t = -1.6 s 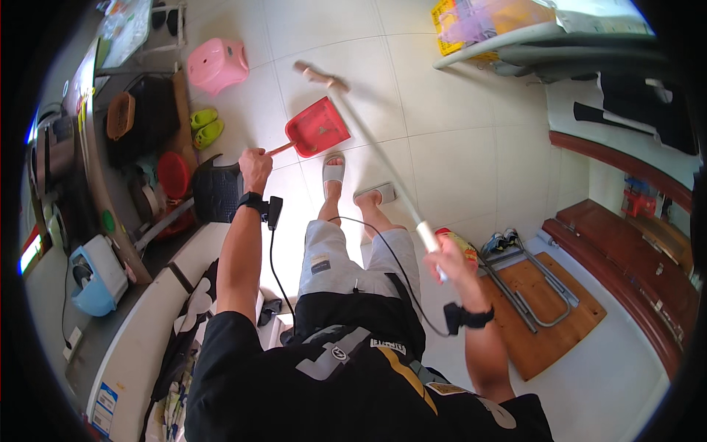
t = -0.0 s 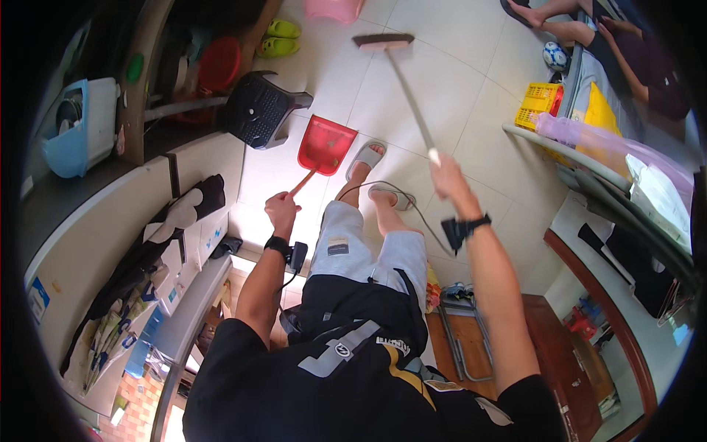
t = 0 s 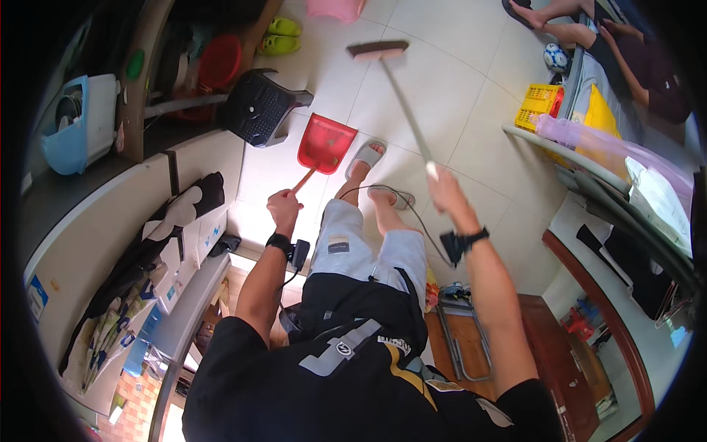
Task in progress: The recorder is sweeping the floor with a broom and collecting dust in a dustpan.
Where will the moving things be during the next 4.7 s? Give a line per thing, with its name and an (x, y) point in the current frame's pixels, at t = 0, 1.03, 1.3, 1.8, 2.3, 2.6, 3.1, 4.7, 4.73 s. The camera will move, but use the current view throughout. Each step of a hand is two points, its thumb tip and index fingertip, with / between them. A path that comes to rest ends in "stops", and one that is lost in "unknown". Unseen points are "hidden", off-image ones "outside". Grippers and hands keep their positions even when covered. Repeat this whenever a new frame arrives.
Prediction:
red dustpan with long handle: (326, 145) (305, 160) (305, 162) (331, 136) (336, 140) (334, 160) (327, 165) (396, 181) (400, 182)
broom with long pale handle: (408, 114) (369, 163) (387, 183) (474, 202) (429, 191) (508, 209) (415, 210) (548, 201) (548, 199)
left hand: (288, 196)/(290, 194) (279, 218)/(281, 217) (278, 213)/(282, 211) (290, 172)/(292, 169) (284, 186)/(285, 181) (286, 211)/(286, 207) (285, 205)/(285, 202) (367, 232)/(362, 227) (370, 234)/(366, 228)
right hand: (431, 175)/(432, 179) (418, 213)/(419, 205) (449, 260)/(445, 247) (471, 259)/(474, 255) (457, 282)/(455, 271) (506, 276)/(510, 272) (456, 283)/(459, 276) (543, 246)/(547, 245) (546, 242)/(549, 242)

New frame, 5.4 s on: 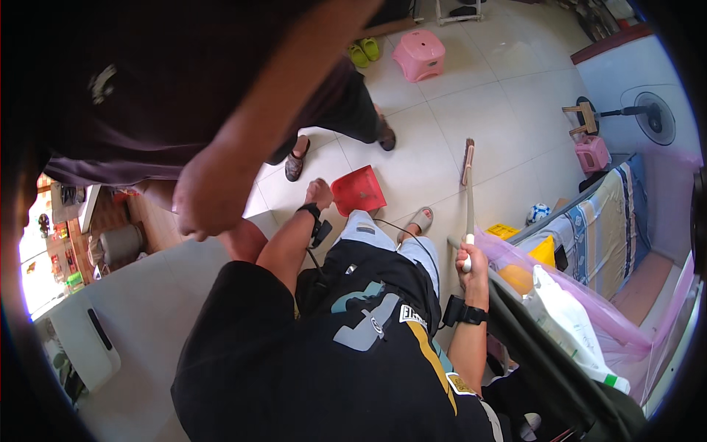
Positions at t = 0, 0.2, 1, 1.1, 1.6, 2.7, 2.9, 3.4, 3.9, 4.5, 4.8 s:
red dustpan with long handle: (358, 191) (375, 189) (424, 136) (417, 138) (409, 140) (424, 135) (434, 142) (422, 155) (421, 165) (423, 170) (415, 175)
broom with long pale handle: (470, 206) (484, 190) (488, 165) (484, 165) (482, 163) (495, 158) (496, 159) (493, 160) (487, 169) (486, 173) (484, 177)
left hand: (327, 201)/(323, 197) (356, 178)/(354, 179) (408, 158)/(408, 157) (408, 158)/(408, 158) (400, 164)/(400, 166) (430, 145)/(428, 146) (426, 157)/(424, 160) (434, 155)/(434, 157) (440, 165)/(440, 166) (442, 173)/(441, 173) (433, 174)/(434, 175)
right hand: (462, 241)/(465, 245) (482, 226)/(485, 229) (498, 205)/(501, 208) (499, 205)/(501, 208) (501, 201)/(502, 205) (518, 189)/(519, 192) (518, 189)/(519, 192) (516, 188)/(516, 192) (511, 193)/(511, 197) stops

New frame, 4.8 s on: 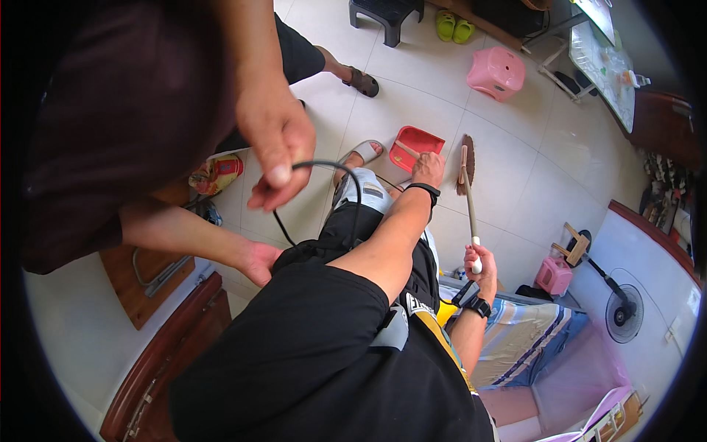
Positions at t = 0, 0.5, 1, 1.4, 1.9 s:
broom with long pale handle: (471, 207) (469, 206) (471, 210) (486, 208) (488, 213)
left hand: (433, 162)/(432, 163) (434, 162)/(433, 163) (408, 160)/(408, 161) (385, 144)/(386, 142) (390, 139)/(390, 138)

